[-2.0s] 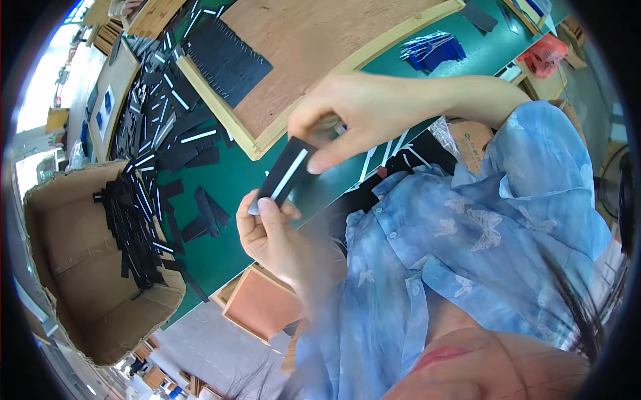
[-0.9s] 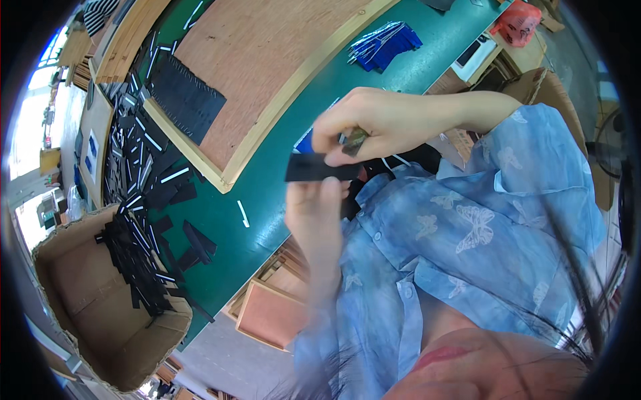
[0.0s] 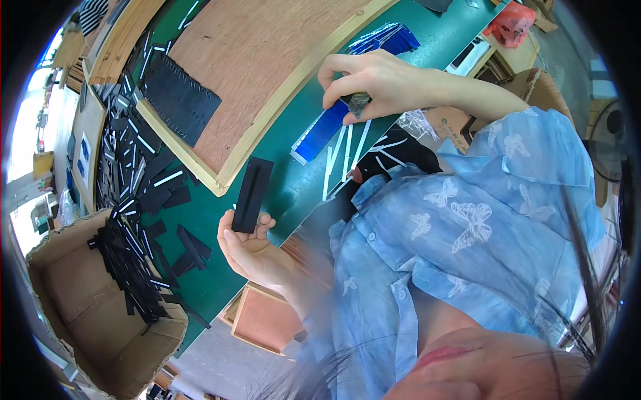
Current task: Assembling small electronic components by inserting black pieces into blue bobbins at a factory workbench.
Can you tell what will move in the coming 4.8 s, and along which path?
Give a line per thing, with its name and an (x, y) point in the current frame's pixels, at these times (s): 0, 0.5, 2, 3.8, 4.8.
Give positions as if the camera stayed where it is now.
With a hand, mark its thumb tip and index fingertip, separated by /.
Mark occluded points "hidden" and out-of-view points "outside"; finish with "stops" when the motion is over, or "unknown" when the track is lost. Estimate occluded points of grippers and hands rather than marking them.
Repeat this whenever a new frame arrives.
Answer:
black rectangular backing strip: (252, 195) (290, 162) (304, 156) (295, 167) (289, 167)
blue solar cell strip: (322, 130) (316, 172) (310, 160) (300, 170) (294, 168)
small flat metal blade: (359, 103) (372, 144) (355, 131) hidden (335, 97)
left hand: (225, 235)/(230, 209) (229, 211)/(262, 176) (269, 184)/(274, 168) (258, 186)/(270, 170) (251, 188)/(253, 175)
right hand: (351, 119)/(337, 106) (347, 142)/(333, 143) (342, 151)/(326, 136) unknown

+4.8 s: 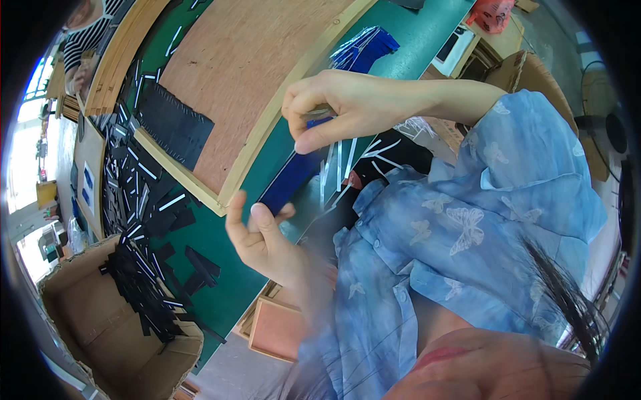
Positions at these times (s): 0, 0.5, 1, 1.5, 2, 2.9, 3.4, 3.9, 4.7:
black rectangular backing strip: (286, 181) (203, 166) (205, 151) (209, 145) (209, 145) hidden hidden hidden hidden
black rectangular backing strip: (200, 266) (200, 266) (200, 266) (200, 266) (196, 260) (258, 198) stops
small flat metal blade: (320, 110) (224, 138) (209, 128) (228, 160) (287, 172) (327, 127) (321, 104) (311, 112) (350, 115)
left hand: (250, 204)/(251, 192) (224, 207)/(259, 172) (244, 230)/(243, 214) (211, 271)/(202, 278) (198, 272)/(195, 274) (228, 226)/(233, 207) (235, 227)/(235, 211) unknown
right hand: (307, 152)/(314, 139) (234, 169)/(216, 151) (214, 134)/(203, 129) (225, 165)/(211, 164) (278, 181)/(267, 178) (342, 201)/(332, 200) (321, 125)/(291, 130) (317, 127)/(292, 128) (348, 131)/(331, 118)

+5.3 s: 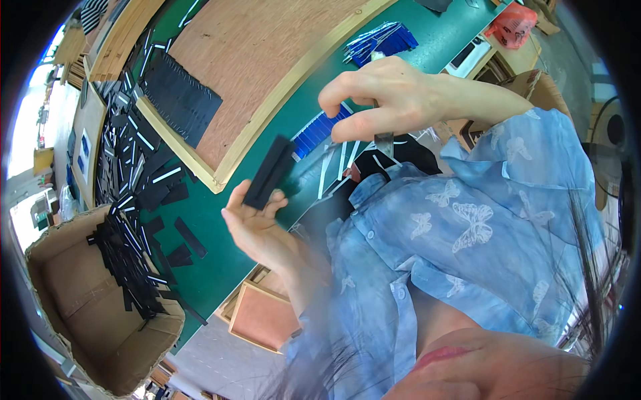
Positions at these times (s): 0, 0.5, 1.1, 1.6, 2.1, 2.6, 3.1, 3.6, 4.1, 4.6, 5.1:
black rectangular backing strip: (269, 172) (302, 159) (303, 160) (305, 162) (300, 165) (293, 163) (278, 163) (209, 128) (206, 128) (211, 126) (211, 126)
blue solar cell strip: (322, 152) (309, 162) (308, 163) (312, 163) (306, 166) (298, 163) (277, 167) hidden hidden hidden hidden
small flat metal blade: (384, 143) (370, 124) (368, 128) (357, 134) (353, 129) (328, 87) (313, 133) (217, 105) (214, 105) (241, 131) (281, 151)
left hand: (222, 211)/(245, 181) (236, 203)/(274, 165) (252, 190)/(279, 164) (264, 181)/(276, 165) (257, 184)/(270, 167) (256, 183)/(266, 167) (231, 194)/(244, 170) (235, 207)/(234, 192) (201, 239)/(190, 246) (201, 239)/(186, 242) (203, 237)/(190, 235)
right hand: (365, 131)/(345, 124) (351, 142)/(328, 130) (349, 147)/(332, 132) (345, 156)/(331, 138) (340, 156)/(322, 135) (312, 127)/(315, 100) (292, 179)/(255, 164) (225, 113)/(212, 105) (219, 115)/(208, 106) (238, 145)/(227, 138) (269, 175)/(257, 164)

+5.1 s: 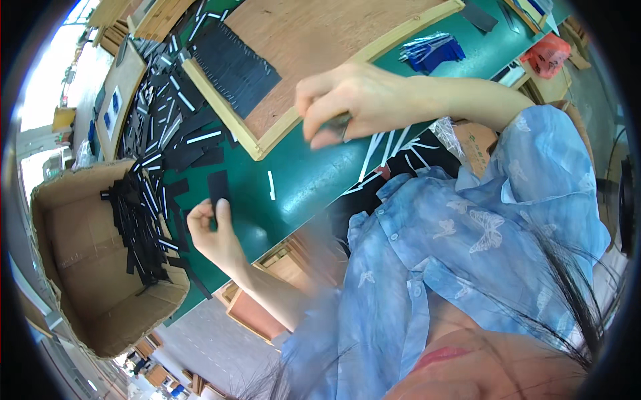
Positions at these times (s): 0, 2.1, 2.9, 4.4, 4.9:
black rectangular backing strip: (218, 190) (319, 151) (355, 142) (356, 144) (351, 140)
blue solar cell strip: hidden (368, 148) (363, 146) (353, 150) (349, 146)
small flat metal blade: (338, 126) (429, 139) (419, 124) (408, 114) (392, 82)
left hand: (230, 206)/(216, 203) (265, 181)/(290, 157) (283, 171)/(323, 147) (306, 161)/(318, 146) (308, 160)/(315, 144)
right hand: (322, 147)/(312, 134) (403, 124)/(396, 124) (399, 137)/(388, 122) (394, 152)/(377, 121) (371, 111)/(380, 87)

